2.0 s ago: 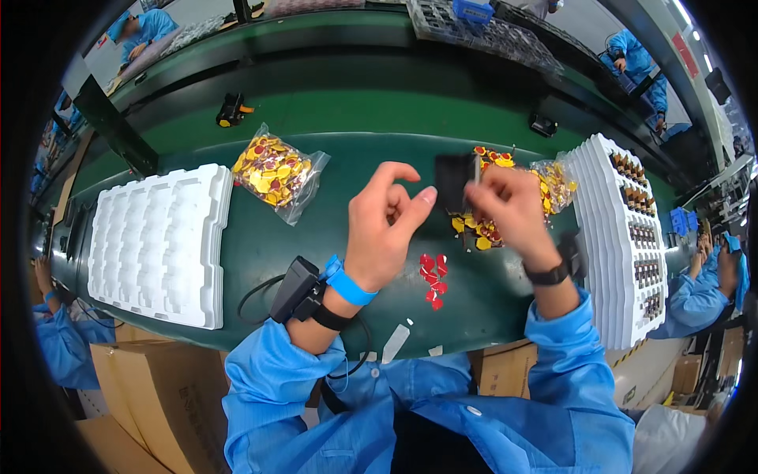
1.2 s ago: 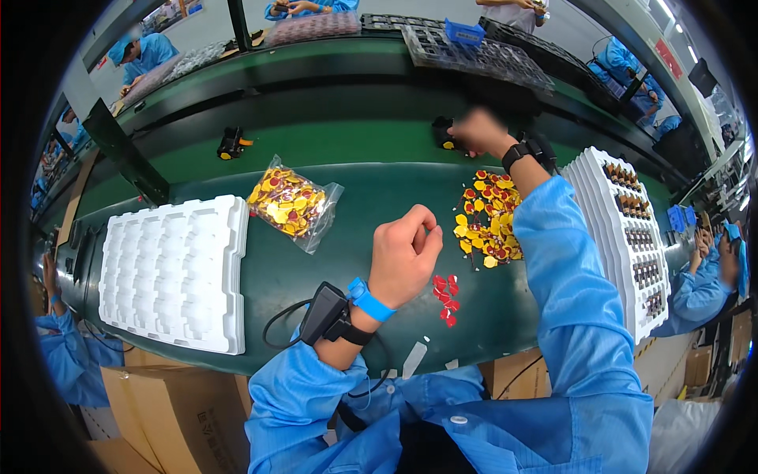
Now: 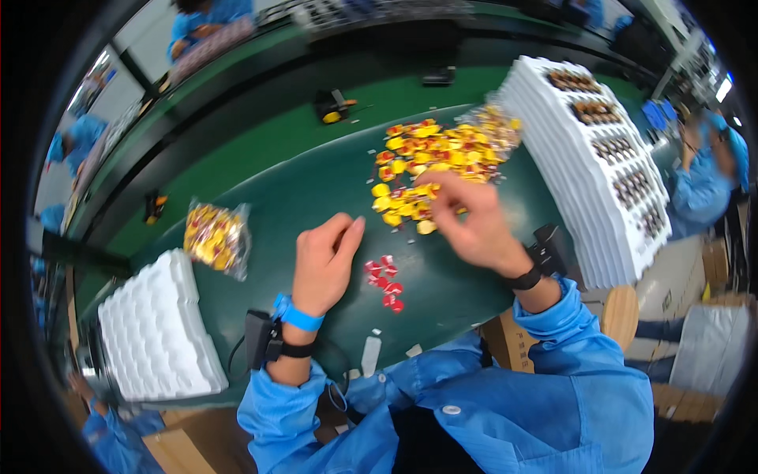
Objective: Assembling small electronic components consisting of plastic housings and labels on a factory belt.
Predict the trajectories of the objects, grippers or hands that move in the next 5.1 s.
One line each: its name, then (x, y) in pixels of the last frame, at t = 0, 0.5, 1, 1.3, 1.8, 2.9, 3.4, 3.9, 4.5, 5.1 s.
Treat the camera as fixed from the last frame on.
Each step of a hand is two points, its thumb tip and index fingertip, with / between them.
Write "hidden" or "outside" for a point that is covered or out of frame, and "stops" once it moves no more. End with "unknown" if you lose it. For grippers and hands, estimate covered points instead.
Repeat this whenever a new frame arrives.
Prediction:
black plastic housing: (438, 76) (438, 76) (438, 76) (438, 76) (438, 76) (438, 76) (438, 76) (438, 76) (360, 104) (352, 218)
yellow hexagonal wired label: hidden hidden hidden hidden (368, 202) (365, 225) (397, 153) (437, 113) (400, 139) (371, 235)
left hand: (360, 223)/(351, 241) (373, 250)/(367, 254) (347, 226)/(339, 236) (353, 234)/(348, 240) (355, 223)/(350, 236) (354, 235)/(365, 246) (372, 268)/(358, 261) (362, 110)/(341, 122) (362, 121)/(360, 123) (368, 253)/(369, 232)
right hand: (438, 205)/(421, 184) (528, 215)/(514, 201) (398, 220)/(391, 212) (391, 217)/(388, 199) (380, 208)/(379, 200) (376, 220)/(378, 233) (413, 151)/(413, 166) (448, 116)/(442, 132) (414, 142)/(409, 149) (384, 235)/(392, 233)

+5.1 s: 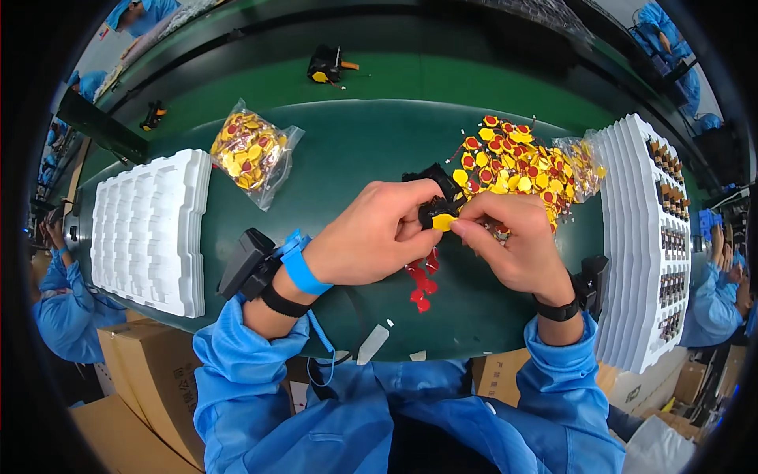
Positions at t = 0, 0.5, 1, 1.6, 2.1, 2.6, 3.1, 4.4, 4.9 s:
black plastic housing: (436, 196) (458, 202) (465, 191) (422, 182) (423, 189) (449, 212) (423, 193) (432, 202) (430, 204)
yellow hexagonal wired label: (443, 222) (450, 227) (451, 204) hidden hidden hidden hidden hidden hidden
black and silver module with ribbon cable: hidden hidden hidden (690, 338) (670, 326) (654, 317) (459, 203) (460, 190) (457, 194)
left hand: (433, 239)/(443, 217) (454, 234)/(445, 223) (455, 207)/(450, 197) (411, 196)/(423, 173) (415, 192)/(424, 184) (451, 203)/(451, 191) (436, 191)/(415, 188) (437, 199)/(423, 198) (434, 203)/(420, 198)
right hand: (458, 229)/(466, 229) (458, 232)/(466, 166) (464, 211)/(473, 167) (608, 307)/(617, 295) (660, 329)/(663, 334) (644, 309)/(632, 314) (461, 212)/(487, 228) (450, 208)/(465, 219) (442, 213)/(454, 217)

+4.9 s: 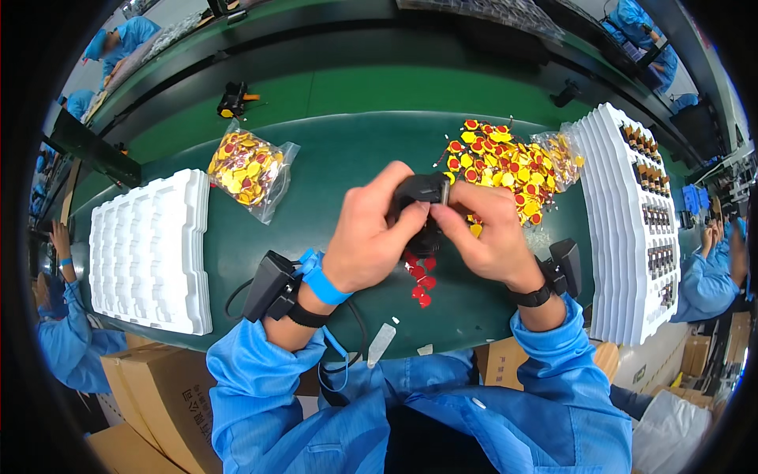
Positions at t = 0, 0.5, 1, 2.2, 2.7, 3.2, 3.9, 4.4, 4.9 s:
black plastic housing: (420, 204) (446, 163) (436, 75) (390, 73) stops
yellow hexagonal wired label: hidden hidden (437, 89) (386, 85) stops
yellow hexagonal wired label: hidden hidden hidden hidden (451, 159) (455, 198) (461, 200) (449, 195) (488, 159)
black and silver module with ribbon cable: (444, 192) (467, 150) hidden (407, 71) stops
left hand: (424, 202)/(411, 199) (417, 183)/(404, 186) (392, 171)/(381, 179) (432, 166)/(445, 153) (444, 165)/(446, 165) (448, 209)/(456, 198) (449, 215)/(455, 214) (439, 210)/(444, 207) (392, 253)/(386, 243)
right hand: (432, 211)/(443, 214) (459, 165)/(471, 183) (439, 70)/(455, 77) (506, 152)/(509, 157) (479, 178)/(472, 166) (453, 204)/(437, 199) (471, 194)/(468, 211) (465, 204)/(456, 214) (505, 166)/(487, 167)

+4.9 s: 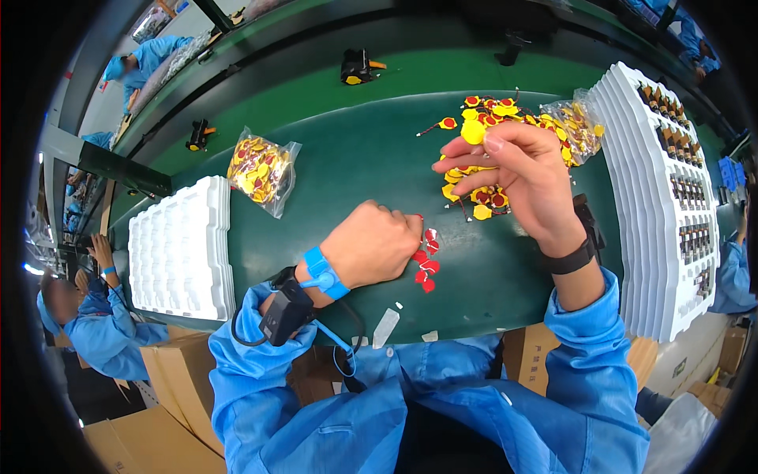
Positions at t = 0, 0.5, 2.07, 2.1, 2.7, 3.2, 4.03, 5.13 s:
black plastic housing: (512, 49) (512, 49) (420, 180) (419, 181) (433, 180) (426, 174) (432, 223) (383, 168)
yellow hexagonal wired label: (473, 132) (499, 111) (429, 195) (428, 196) (436, 206) (431, 187) hidden hidden
left hand: (400, 238)/(393, 228) (426, 135)/(390, 138) (430, 215)/(424, 187) (430, 216)/(423, 186) (433, 195)/(435, 193) (428, 187)/(425, 178) (420, 188)/(438, 187) (375, 168)/(381, 154)
right hand: (492, 137)/(473, 141) (513, 117)/(511, 120) (439, 195)/(443, 194) (440, 193)/(445, 192) (442, 201)/(442, 149) (439, 187)/(442, 145) (424, 246)/(438, 182) (702, 278)/(708, 287)

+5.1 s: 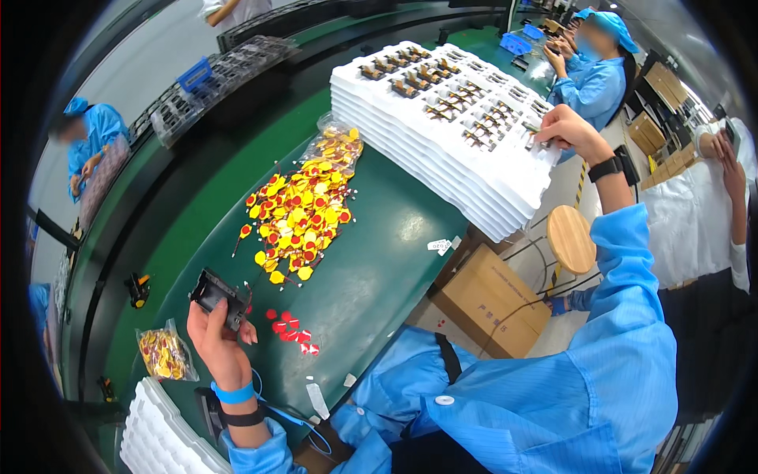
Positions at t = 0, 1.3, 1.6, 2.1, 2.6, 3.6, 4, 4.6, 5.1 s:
black plastic housing: (218, 299) (184, 321) (183, 324) (186, 323) (188, 323) (193, 329) (207, 181) (182, 206) (182, 206)
yellow hexagonal wired label: (245, 231) (245, 231) (245, 231) (245, 231) (245, 231) (245, 231) (245, 231) (245, 231) (236, 246)
black and silver module with ribbon cable: (539, 135) (185, 308) (182, 308) (184, 305) (185, 306) (188, 310) (214, 169) (187, 198) (187, 198)
left hand: (219, 300)/(218, 288) (230, 287)/(226, 297) (228, 288)/(224, 299) (231, 289)/(222, 298) (228, 288)/(224, 300) (239, 299)/(229, 296) (211, 287)/(206, 293) (239, 293)/(238, 295) (226, 286)/(229, 295)
right hand: (539, 139)/(550, 138) (245, 284)/(263, 278) (242, 285)/(260, 281) (241, 282)/(259, 279) (240, 284)/(262, 280) (243, 288)/(251, 287) (234, 161)/(248, 165) (246, 207)/(248, 200) (239, 243)/(240, 240)

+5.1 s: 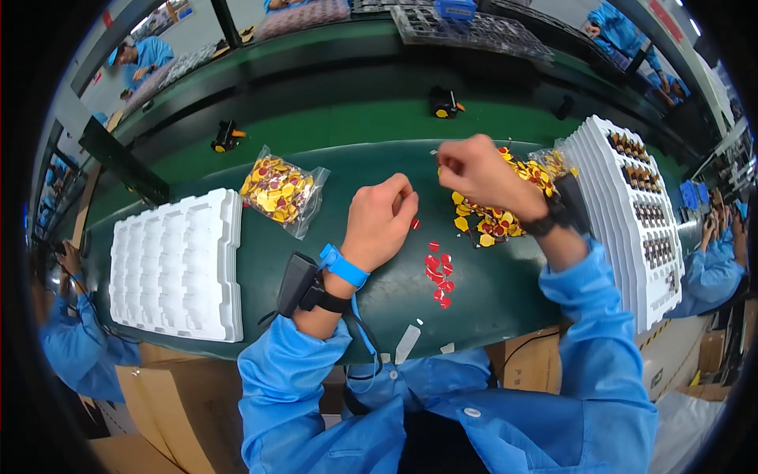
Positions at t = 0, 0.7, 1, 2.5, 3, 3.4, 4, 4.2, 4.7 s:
black plastic housing: (565, 107) (565, 107) (565, 107) (565, 107) (583, 108) (499, 82) (430, 221) (426, 230) (428, 221)
yellow hexagonal wired label: (442, 171) (429, 239) (441, 211) (553, 156) (560, 155) (554, 152) (449, 240) (439, 257) (444, 248)
left hand: (417, 193)/(408, 202) (444, 245)/(436, 258) (439, 209)/(433, 234) (508, 118)/(495, 116) (536, 109)/(530, 107) (444, 85)/(442, 78) (431, 259)/(427, 242) (432, 269)/(436, 244) (439, 256)/(439, 243)
right hand: (448, 172)/(450, 170) (436, 229)/(438, 237) (449, 212)/(444, 227) (553, 159)/(548, 169) (561, 158)/(556, 168) (561, 156)/(554, 166) (460, 239)/(462, 241) (448, 259)/(452, 257) (449, 255)/(453, 246)

